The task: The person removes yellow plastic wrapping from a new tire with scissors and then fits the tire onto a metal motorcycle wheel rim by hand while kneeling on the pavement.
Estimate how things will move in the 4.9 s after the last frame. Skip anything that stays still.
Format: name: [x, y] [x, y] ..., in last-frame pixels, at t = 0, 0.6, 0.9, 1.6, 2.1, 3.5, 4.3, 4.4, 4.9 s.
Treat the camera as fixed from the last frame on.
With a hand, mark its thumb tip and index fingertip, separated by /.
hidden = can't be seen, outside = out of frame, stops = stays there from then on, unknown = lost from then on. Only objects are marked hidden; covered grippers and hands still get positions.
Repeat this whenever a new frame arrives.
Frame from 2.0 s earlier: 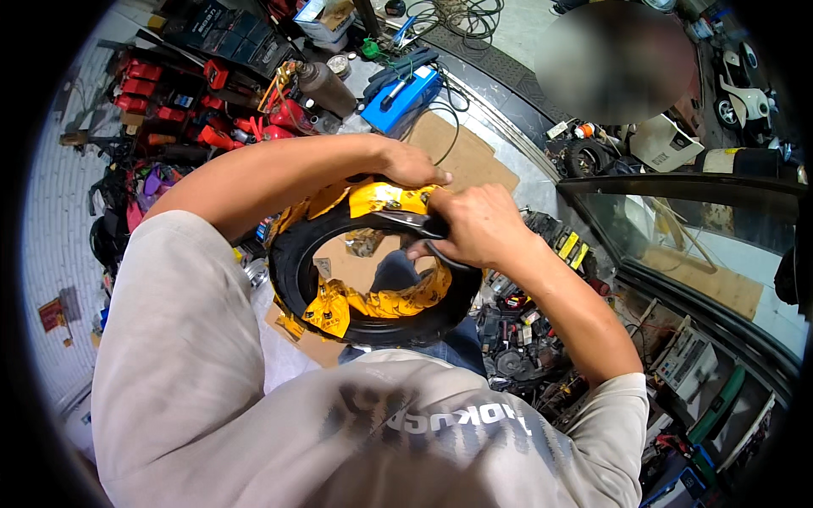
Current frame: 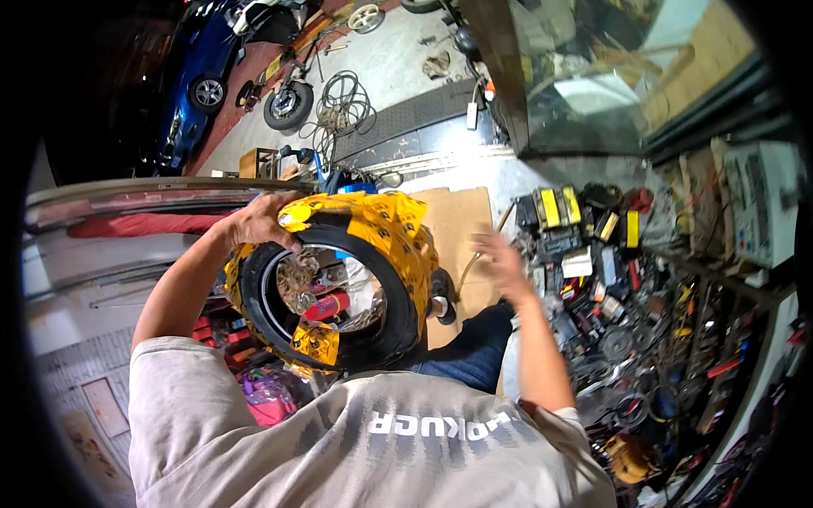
new black tire: [330, 286] [298, 112] [288, 40] outside outside hidden hidden hidden outside
yellow foil wrapping: [375, 222] [309, 73] [300, 21] outside outside outside outside outside hidden
left hand: [298, 248]/[316, 202] [294, 105]/[311, 99] [285, 25]/[309, 16] outside outside unknown
right hand: [485, 267]/[490, 231] [319, 108]/[346, 59] [299, 39]/[319, 1] outside outside outside unknown

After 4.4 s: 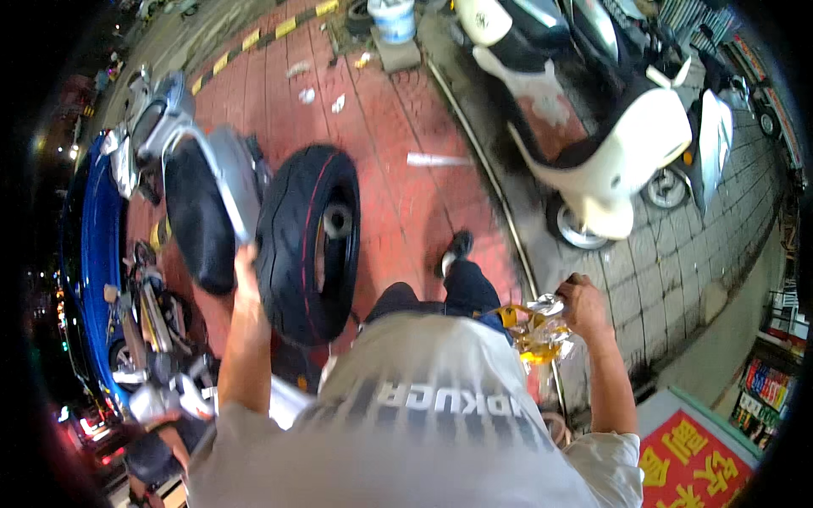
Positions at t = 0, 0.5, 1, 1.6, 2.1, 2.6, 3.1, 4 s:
new black tire: [309, 244] [301, 128] [298, 71] [323, 59] [331, 51] [316, 19] [273, 7] [304, 107]
yellow foil wrapping: [536, 330] [439, 41] outside [391, 2] [389, 7] [389, 2] [389, 2] hidden
black plastic tire spacers: [337, 221] [313, 113] [308, 62] [332, 55] [339, 51] [327, 7] [304, 5] [323, 97]
left hand: [251, 239]/[311, 232] [260, 127]/[291, 122] [274, 76]/[292, 75] [285, 60]/[296, 67] [295, 42]/[306, 57] [281, 12]/[282, 32] outside/[262, 20] [306, 105]/[303, 137]
right hand: [568, 298]/[562, 296] outside outside outside [383, 5]/outside [345, 9]/[340, 25] [301, 6]/[299, 6] [322, 103]/[323, 105]

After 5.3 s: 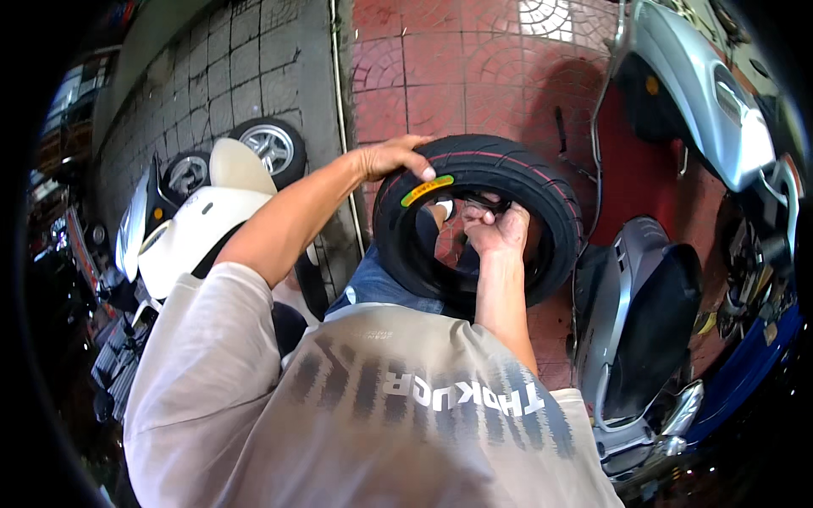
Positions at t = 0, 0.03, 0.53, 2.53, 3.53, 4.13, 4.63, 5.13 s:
new black tire: [479, 222] [476, 218] [473, 193] [443, 181] outside outside hidden hidden
black plastic tire spacers: [483, 207] [480, 202] [493, 217] [574, 226] [604, 81] hidden hidden hidden
left hand: [425, 185]/[450, 160] [426, 174]/[449, 156] [436, 127]/[437, 136] [372, 134]/[385, 147] outside unknown
right hand: [508, 185]/[501, 186] [508, 178]/[501, 178] [522, 203]/[512, 198] [568, 208]/[583, 213] [614, 76]/[608, 74] outside unknown

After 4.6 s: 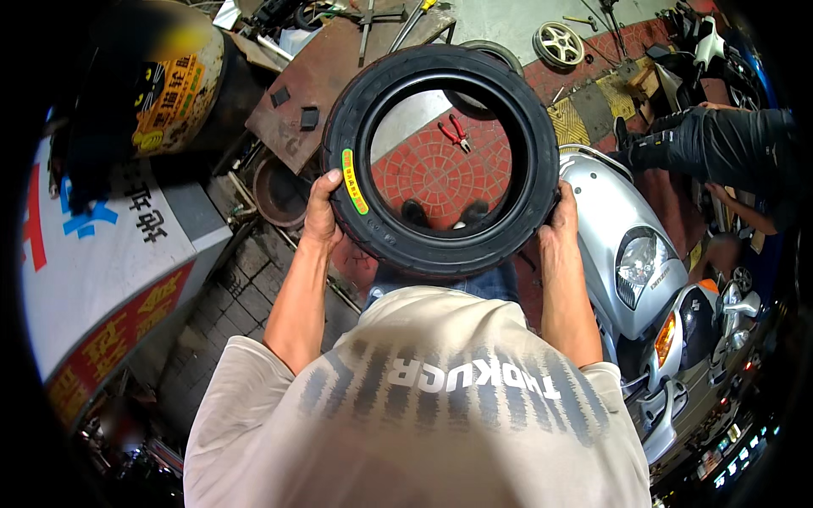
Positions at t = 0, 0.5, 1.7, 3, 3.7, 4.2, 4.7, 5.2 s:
new black tire: [441, 161] [491, 69] outside hidden hidden hidden hidden hidden
left hand: [337, 172]/[361, 166] [403, 41]/[416, 56] outside unknown
right hand: [558, 177]/[544, 170] [589, 121]/[573, 114] outside unknown

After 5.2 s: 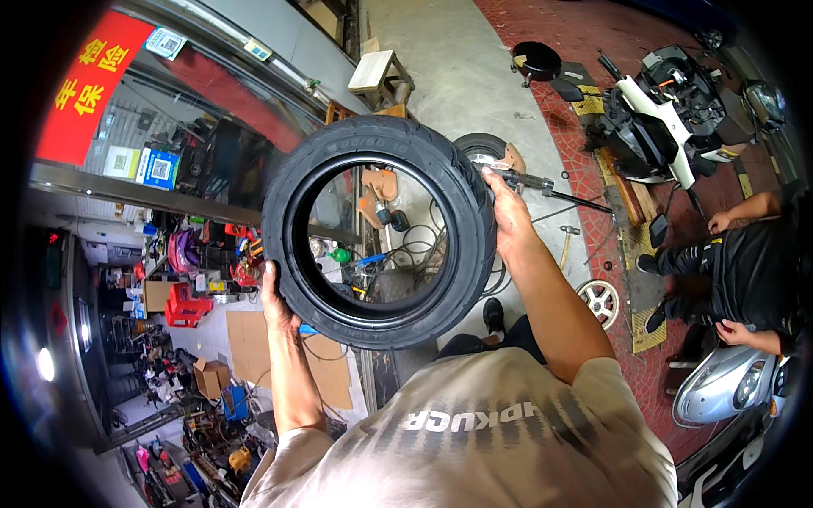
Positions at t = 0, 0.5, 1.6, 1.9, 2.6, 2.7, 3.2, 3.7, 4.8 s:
new black tire: [379, 232] [470, 225] [612, 258] [632, 267] [593, 332] [577, 341] [558, 351] [560, 334] [563, 341]
black plastic tire spacers: hidden [600, 214] [622, 306] [591, 382] [414, 402] [405, 423] hidden hidden hidden
left hand: [269, 264]/[292, 250] [399, 249]/[385, 215] [587, 220]/[581, 205] [625, 216]/[619, 215] [622, 296]/[611, 299] [606, 304]/[598, 303] [569, 312]/[567, 305] [542, 270]/[540, 273] [446, 381]/[446, 391]
right hand: [487, 169]/[470, 176] [618, 215]/[626, 217] [640, 298]/[636, 301] [596, 390]/[592, 390] [404, 411]/[399, 405] [391, 434]/[383, 425] [531, 422]/[540, 424] [598, 381]/[576, 366] [554, 360]/[566, 376]

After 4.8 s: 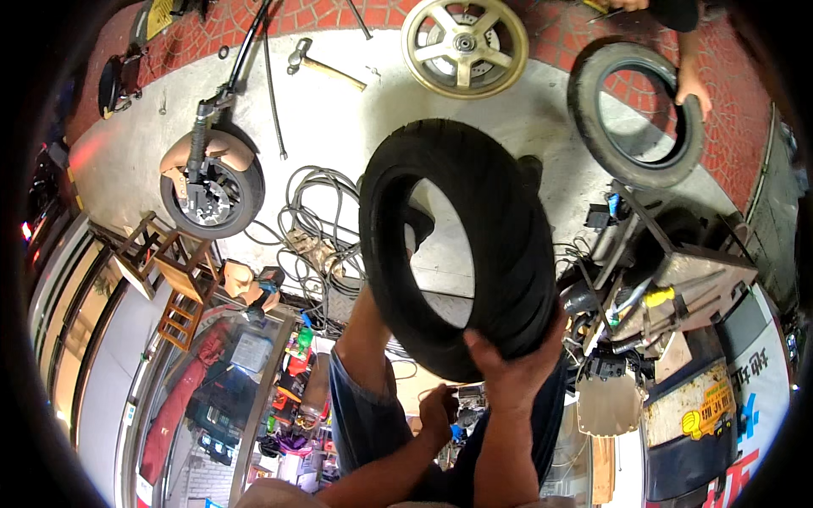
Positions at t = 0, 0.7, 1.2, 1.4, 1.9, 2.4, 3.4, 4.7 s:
new black tire: [457, 248] [573, 187] [587, 198] [588, 204] [596, 190] [582, 199] [595, 185] [565, 200]
five-spoke metal wheel rim: [465, 43] [465, 43] [456, 70] [452, 100] [450, 109] stops
worn gray tire: [635, 114] [635, 114] [635, 114] [635, 114] [635, 114] [635, 114] [635, 114] [654, 191]
left hand: [442, 387]/[455, 392] [430, 96]/[430, 104] [427, 97]/[442, 102] [419, 126]/[430, 128] [503, 158]/[506, 167] [589, 208]/[609, 186] [603, 200]/[637, 174] [593, 207]/[591, 144]
right hand: [471, 336]/[550, 285] [591, 240]/[630, 198] [599, 218]/[643, 192] [598, 224]/[644, 201] [649, 184]/[674, 167] [649, 225]/[664, 206] [672, 193]/[675, 180] [669, 209]/[670, 195]

